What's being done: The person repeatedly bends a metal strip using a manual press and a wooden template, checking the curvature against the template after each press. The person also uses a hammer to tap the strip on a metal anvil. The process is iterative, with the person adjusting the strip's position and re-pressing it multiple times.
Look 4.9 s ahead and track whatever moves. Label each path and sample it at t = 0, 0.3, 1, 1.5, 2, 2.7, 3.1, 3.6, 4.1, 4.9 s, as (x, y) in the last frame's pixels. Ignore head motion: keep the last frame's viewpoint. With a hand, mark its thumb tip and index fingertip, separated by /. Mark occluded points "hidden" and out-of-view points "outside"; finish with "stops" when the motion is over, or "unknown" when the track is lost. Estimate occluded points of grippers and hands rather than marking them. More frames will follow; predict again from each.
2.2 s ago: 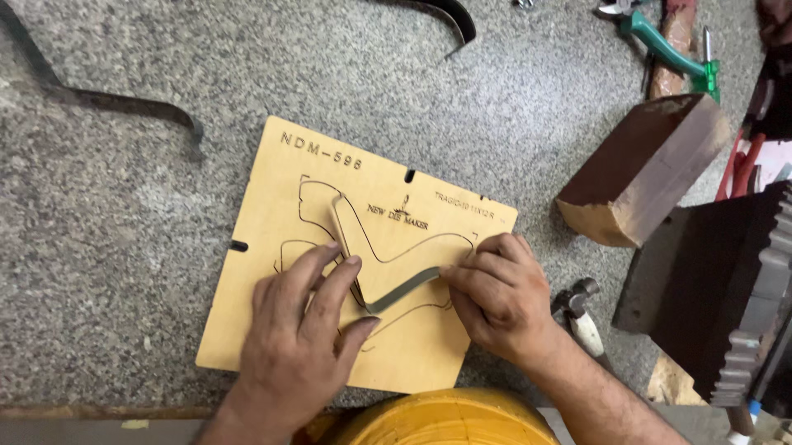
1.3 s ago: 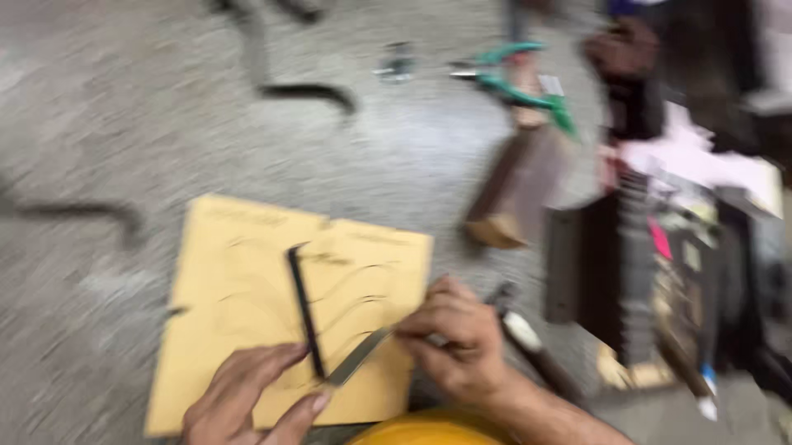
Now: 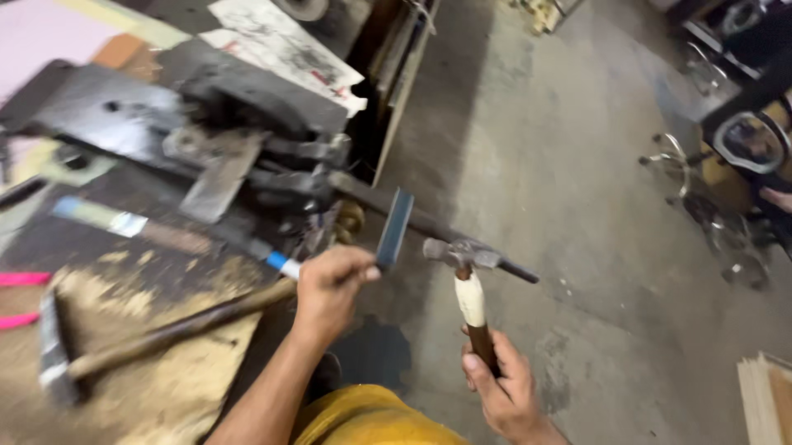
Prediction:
V-shaped bent steel strip: (391, 241) (392, 222) (403, 218) (403, 217) (390, 232) hidden hidden hidden outside hidden
small hammer with white-taped handle: (471, 304) (459, 281) (438, 275) (444, 278) (462, 281) outside outside stops
left hand: (372, 273)/(367, 265) (384, 242)/(379, 235) (396, 243)/(388, 234) (393, 240)/(387, 232) (387, 254)/(380, 250) unknown
right hand: (471, 363)/(468, 337) (468, 332)/(476, 297) (459, 324)/(463, 287) (463, 328)/(468, 290) (465, 333)/(484, 292) outside outside outside outside outside

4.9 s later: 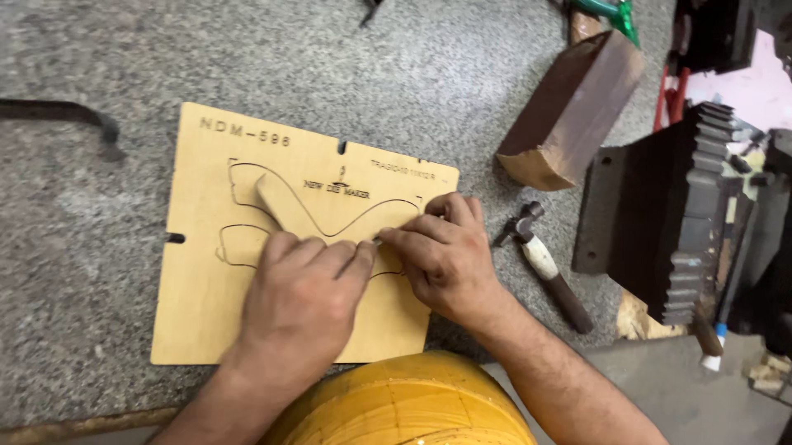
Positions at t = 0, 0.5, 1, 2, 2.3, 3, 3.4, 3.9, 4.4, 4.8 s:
V-shaped bent steel strip: (309, 247) (311, 286) (311, 289) (315, 284) (318, 287) (429, 371) (544, 426) outside (352, 396) (333, 309)
left hand: (353, 275)/(363, 242) (261, 269)/(265, 238) (253, 251)/(276, 231) (304, 274)/(292, 281) (304, 275)/(291, 279) (421, 389)/(424, 345) (515, 423)/(497, 431) (505, 435)/outside (321, 341)/(327, 353) (252, 329)/(234, 294)
right hand: (401, 245)/(382, 229) (395, 253)/(379, 240) (389, 251)/(378, 241) (389, 252)/(377, 244) (391, 254)/(379, 244) (468, 408)/(477, 379) outside outside (423, 402)/(420, 359) (403, 289)/(404, 252)

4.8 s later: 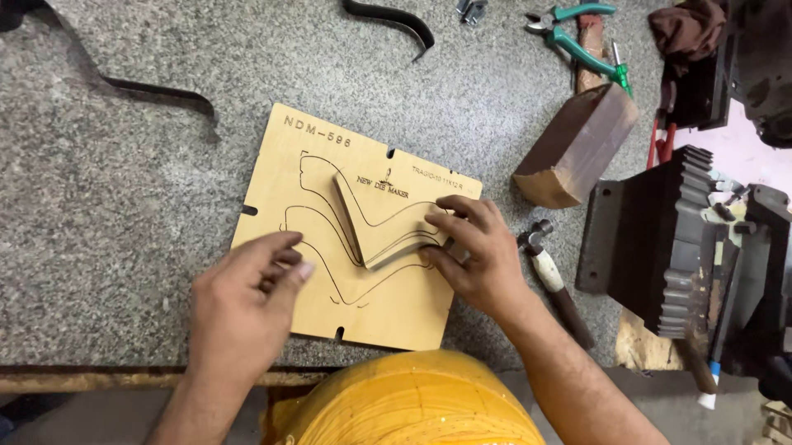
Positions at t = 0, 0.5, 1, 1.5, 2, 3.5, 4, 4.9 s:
V-shaped bent steel strip: (368, 265) (366, 263) (362, 258) (362, 257) (359, 257) (358, 252) (355, 250) (351, 257)
left hand: (307, 263)/(294, 234) (338, 267)/(357, 253) (335, 264)/(353, 246) (328, 260)/(353, 239) (324, 251)/(352, 229) (365, 267)/(368, 266) (365, 268)/(370, 258) (332, 207)/(289, 166)
right hand: (428, 254)/(434, 220) (440, 242)/(430, 222) (452, 241)/(432, 227) (447, 240)/(430, 224) (451, 242)/(430, 225) (447, 241)/(427, 224) (410, 260)/(383, 241) (403, 259)/(376, 246)

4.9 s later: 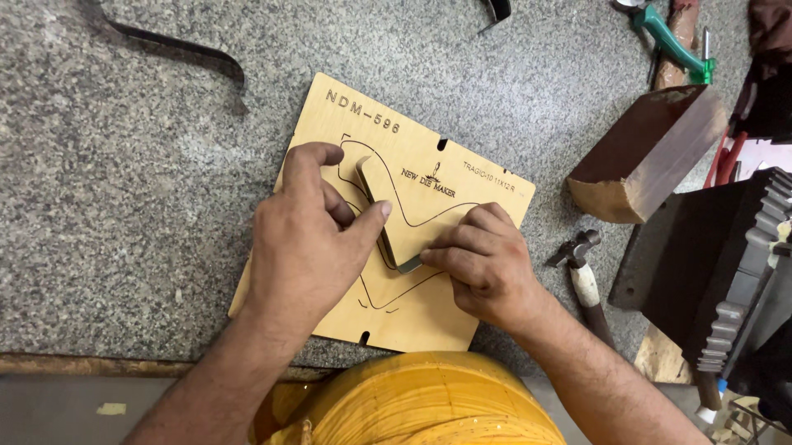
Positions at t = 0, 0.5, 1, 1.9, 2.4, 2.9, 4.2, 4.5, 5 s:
V-shaped bent steel strip: (400, 266) (399, 264) (395, 252) (397, 254) (615, 289) (785, 308) (747, 271) stops
left hand: (383, 207)/(337, 154) (382, 208)/(355, 211) (403, 227)/(366, 239) (397, 230)/(376, 228) (636, 274)/(642, 252) (789, 313)/(784, 302) (746, 274)/(746, 272) (745, 272)/(749, 271) (738, 272)/(744, 272)
right hand: (453, 267)/(428, 254) (450, 264)/(427, 252) (449, 261)/(424, 244) (456, 277)/(424, 255) (704, 404)/(756, 387) (715, 432)/(753, 435) outside outside outside

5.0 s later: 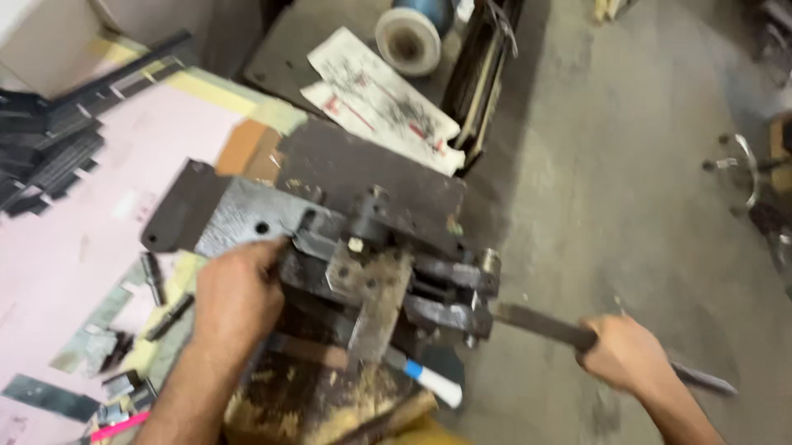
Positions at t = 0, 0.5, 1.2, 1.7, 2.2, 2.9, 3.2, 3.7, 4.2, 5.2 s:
V-shaped bent steel strip: (287, 244) (287, 243) (296, 237) (257, 362) outside outside outside outside outside outside
left hand: (272, 266)/(290, 242) (266, 281)/(293, 246) (251, 287)/(295, 235) (219, 331)/(274, 243) unknown
right hand: (589, 359)/(588, 358) (585, 356)/(580, 353) (578, 346)/(570, 338) (542, 360)/(546, 339) outside outside outside outside outside outside

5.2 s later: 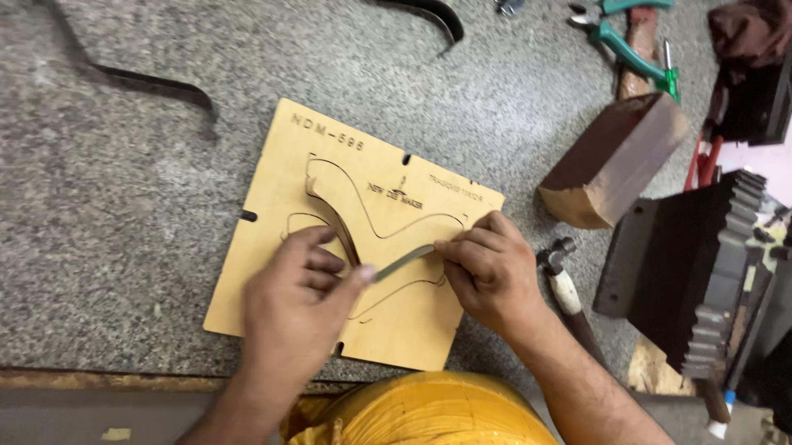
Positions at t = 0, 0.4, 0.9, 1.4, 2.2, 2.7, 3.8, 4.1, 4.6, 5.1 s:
V-shaped bent steel strip: (365, 274) (365, 277) (367, 278) (369, 280) (371, 281) (475, 268) outside (776, 292) stops
left hand: (368, 268)/(334, 229) (369, 267)/(334, 237) (370, 269)/(333, 235) (325, 266)/(314, 247) (325, 267)/(317, 247) (484, 335)/(480, 299) outside (774, 301)/(773, 293) (765, 295)/(773, 296) (768, 295)/(773, 295)
right hand: (446, 257)/(438, 243) (444, 257)/(437, 245) (443, 259)/(438, 248) (442, 256)/(436, 246) (442, 255)/(437, 245) (486, 313)/(496, 303) outside outside outside outside

